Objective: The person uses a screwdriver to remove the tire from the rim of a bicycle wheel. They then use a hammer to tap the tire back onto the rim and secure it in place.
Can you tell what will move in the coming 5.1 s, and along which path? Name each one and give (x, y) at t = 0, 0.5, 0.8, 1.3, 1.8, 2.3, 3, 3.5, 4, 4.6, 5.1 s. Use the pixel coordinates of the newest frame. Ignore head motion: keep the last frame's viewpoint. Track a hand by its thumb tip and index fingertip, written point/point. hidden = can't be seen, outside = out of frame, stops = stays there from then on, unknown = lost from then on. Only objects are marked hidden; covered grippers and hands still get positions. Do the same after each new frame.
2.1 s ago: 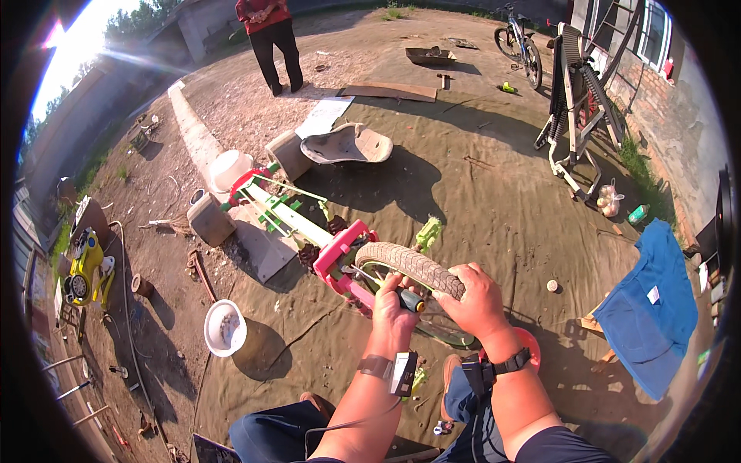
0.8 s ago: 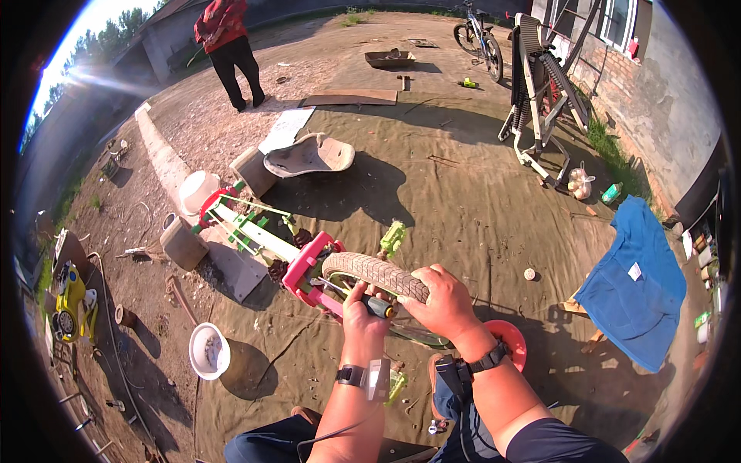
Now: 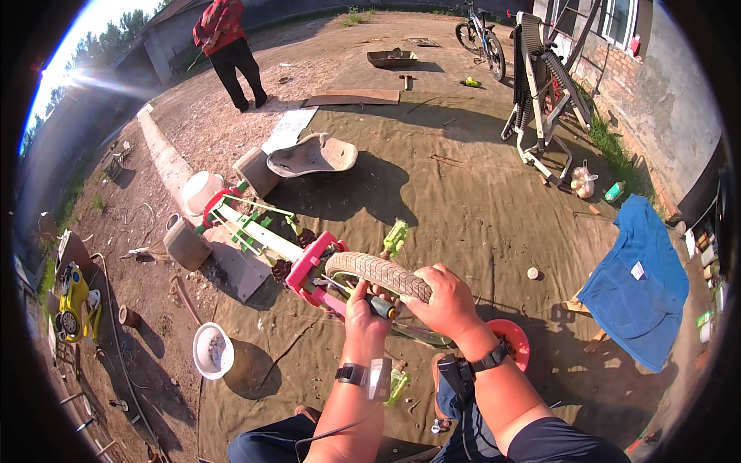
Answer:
screwdriver with black and yellow handle: (376, 304) (360, 299) (416, 286) (433, 288) (430, 290) stops
left hand: (363, 276)/(370, 271) (377, 307)/(370, 298) (419, 311)/(408, 297) (377, 284)/(384, 281) (380, 273)/(386, 274) stops
right hand: (409, 296)/(419, 281) (398, 298)/(416, 268) (406, 289)/(401, 291) (439, 259)/(426, 281) (437, 263)/(425, 284) (435, 265)/(424, 286) unknown

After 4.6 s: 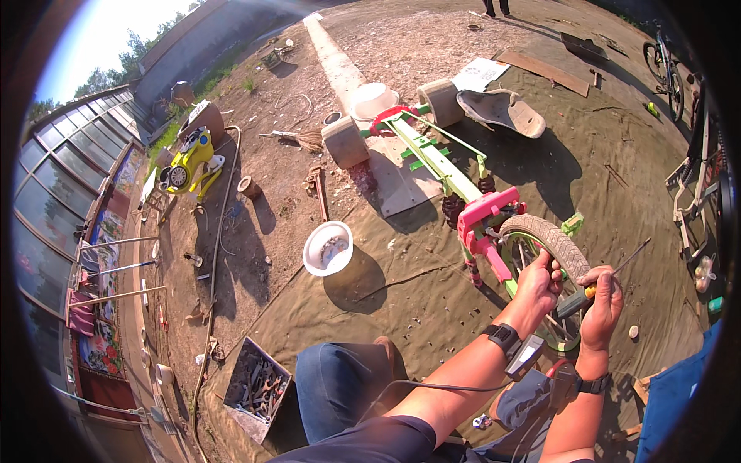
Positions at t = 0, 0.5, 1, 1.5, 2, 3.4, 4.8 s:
screwdriver with black and yellow handle: (591, 292) (590, 291) (588, 292) (588, 292) (589, 293) (591, 290) (463, 324)
left hand: (544, 250)/(550, 254) (546, 252)/(551, 257) (546, 252)/(548, 259) (542, 250)/(550, 258) (542, 246)/(552, 254) (508, 318)/(507, 323) (470, 339)/(466, 339)
right hand: (606, 272)/(587, 285) (607, 272)/(587, 285) (605, 272)/(586, 284) (605, 273)/(586, 285) (605, 273)/(586, 285) (604, 273)/(584, 280) (561, 265)/(580, 239)

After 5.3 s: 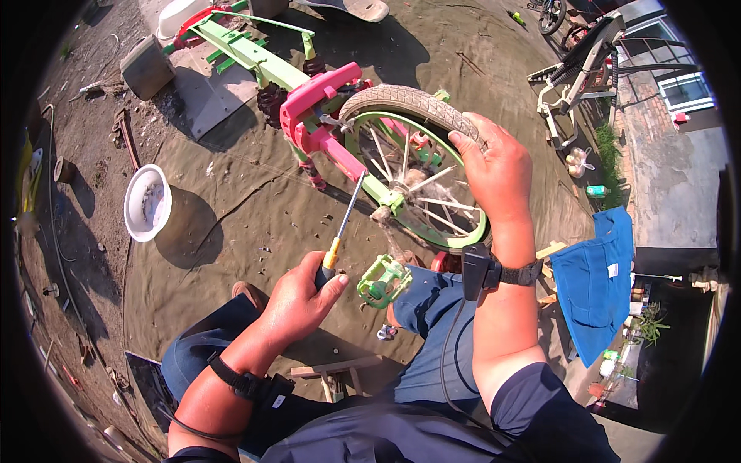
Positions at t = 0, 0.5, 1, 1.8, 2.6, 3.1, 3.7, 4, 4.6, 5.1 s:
screwdriver with black and yellow handle: (331, 256) (377, 220) (405, 177) (402, 170) (395, 190) (408, 214) (412, 208) (413, 194) (457, 150) (520, 115)
bicycle wheel with green rim and tire: (415, 168) (419, 167) (422, 166) (425, 164) (426, 165) (424, 168) (422, 169) (423, 167) (444, 176) (438, 176)
left hand: (344, 280)/(330, 263) (363, 269)/(374, 214) (362, 229)/(390, 182) (378, 207)/(404, 167) (388, 222)/(396, 180) (410, 242)/(406, 199) (416, 236)/(412, 193) (415, 221)/(415, 180) (442, 166)/(454, 125) (573, 90)/(545, 59)
right hand: (457, 135)/(467, 116) (458, 135)/(469, 117) (453, 136)/(465, 119) (447, 141)/(464, 118) (449, 140)/(467, 115) (449, 157)/(470, 131) (461, 151)/(474, 130) (466, 143)/(473, 129) (466, 145)/(471, 133) (474, 153)/(469, 141)

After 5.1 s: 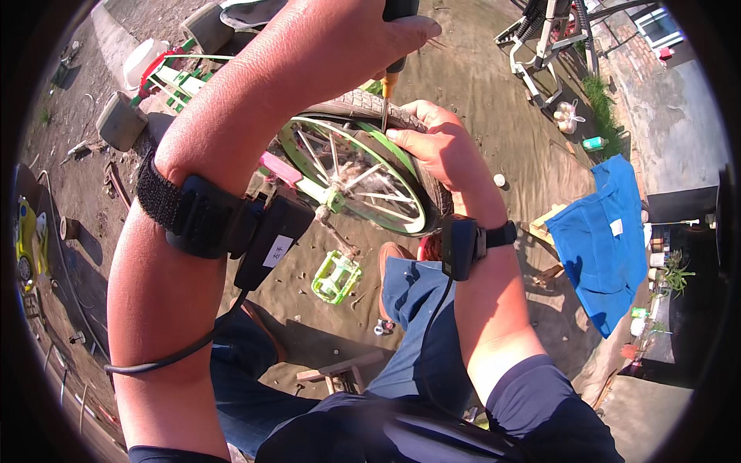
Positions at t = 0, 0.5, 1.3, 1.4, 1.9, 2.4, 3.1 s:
screwdriver with black and yellow handle: (390, 75) (404, 62) (394, 69) (405, 73) (384, 66) (453, 74) (322, 103)
left hand: (446, 20)/(404, 1) (461, 15)/(421, 7) (424, 18)/(394, 0) (436, 29)/(406, 2) (412, 7)/outside unknown
right hand: (393, 131)/(389, 120) (393, 131)/(382, 122) (395, 141)/(386, 136) (395, 141)/(388, 135) (387, 141)/(384, 130) (389, 144)/(387, 130) (390, 144)/(393, 129)

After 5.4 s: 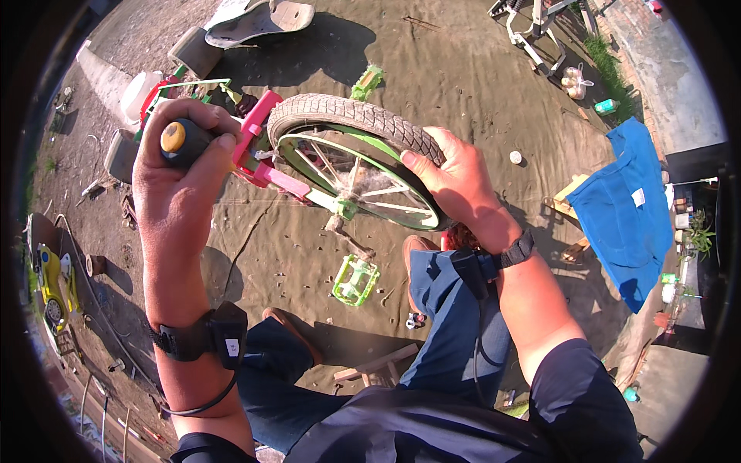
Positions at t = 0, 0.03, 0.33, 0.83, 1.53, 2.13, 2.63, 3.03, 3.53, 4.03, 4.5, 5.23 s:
screwdriver with black and yellow handle: (191, 144) (182, 154) (247, 166) (258, 180) (269, 132) (275, 104) (262, 152) (252, 135) (261, 110) (294, 115) (258, 132) (254, 139)
bicycle wheel with green rim and tire: (359, 162) (361, 163) (358, 164) (353, 165) (378, 173) (356, 166) (349, 167) (354, 164) (352, 163) (367, 163) (348, 161) (352, 168)
left hand: (228, 137)/(216, 115) (211, 143)/(196, 121) (138, 149)/(153, 145) (173, 211)/(187, 174) (310, 112)/(298, 93) (283, 65)/(268, 72) (246, 167)/(249, 143) (212, 118)/(214, 113) (231, 67)/(235, 85) (262, 72)/(269, 94) (230, 117)/(232, 113) (222, 112)/(234, 129)
right hand: (405, 154)/(410, 139) (405, 153)/(411, 139) (402, 151)/(408, 136) (402, 150)/(408, 136) (399, 146)/(409, 132) (387, 145)/(399, 130) (358, 137)/(375, 109) (400, 169)/(424, 149) (381, 145)/(403, 141) (378, 138)/(395, 147) (357, 150)/(384, 111) (385, 200)/(414, 187)

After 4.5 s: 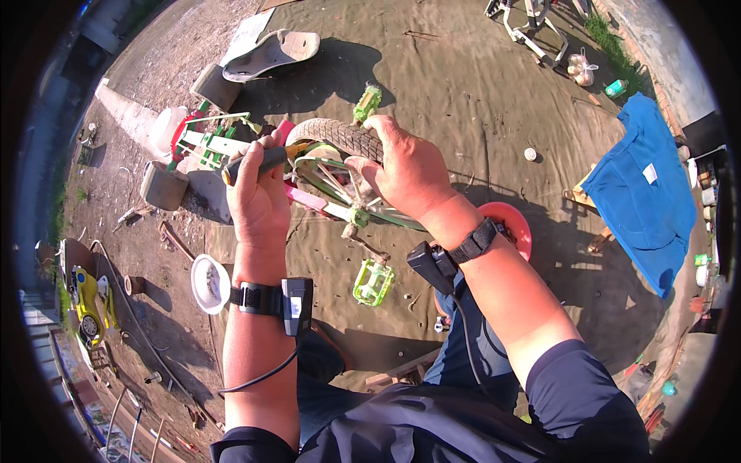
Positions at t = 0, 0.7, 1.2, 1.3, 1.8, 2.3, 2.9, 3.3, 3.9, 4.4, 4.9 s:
screwdriver with black and yellow handle: (276, 156) (274, 162) (300, 155) (292, 156) (289, 162) (301, 163) (314, 118) (359, 73) (302, 102) (326, 149) (284, 146)
bicycle wheel with green rim and tire: (353, 174) (359, 179) (362, 181) (364, 180) (362, 184) (361, 182) (380, 178) (377, 179) (379, 176) (377, 176) (367, 180)
left hand: (251, 147)/(253, 143) (245, 142)/(257, 155) (270, 127)/(277, 142) (264, 128)/(270, 142) (255, 136)/(263, 148) (267, 136)/(276, 149) (344, 94)/(332, 110) (387, 82)/(373, 92) (335, 82)/(326, 99) (315, 109)/(310, 131) (251, 110)/(261, 127)
right hand: (360, 163)/(378, 127) (391, 205)/(417, 191) (375, 204)/(405, 187) (377, 203)/(406, 184) (392, 211)/(415, 195) (388, 208)/(413, 194) (390, 180)/(412, 179) (388, 169)/(410, 180) (390, 163)/(411, 176) (381, 163)/(408, 170) (415, 218)/(426, 206)

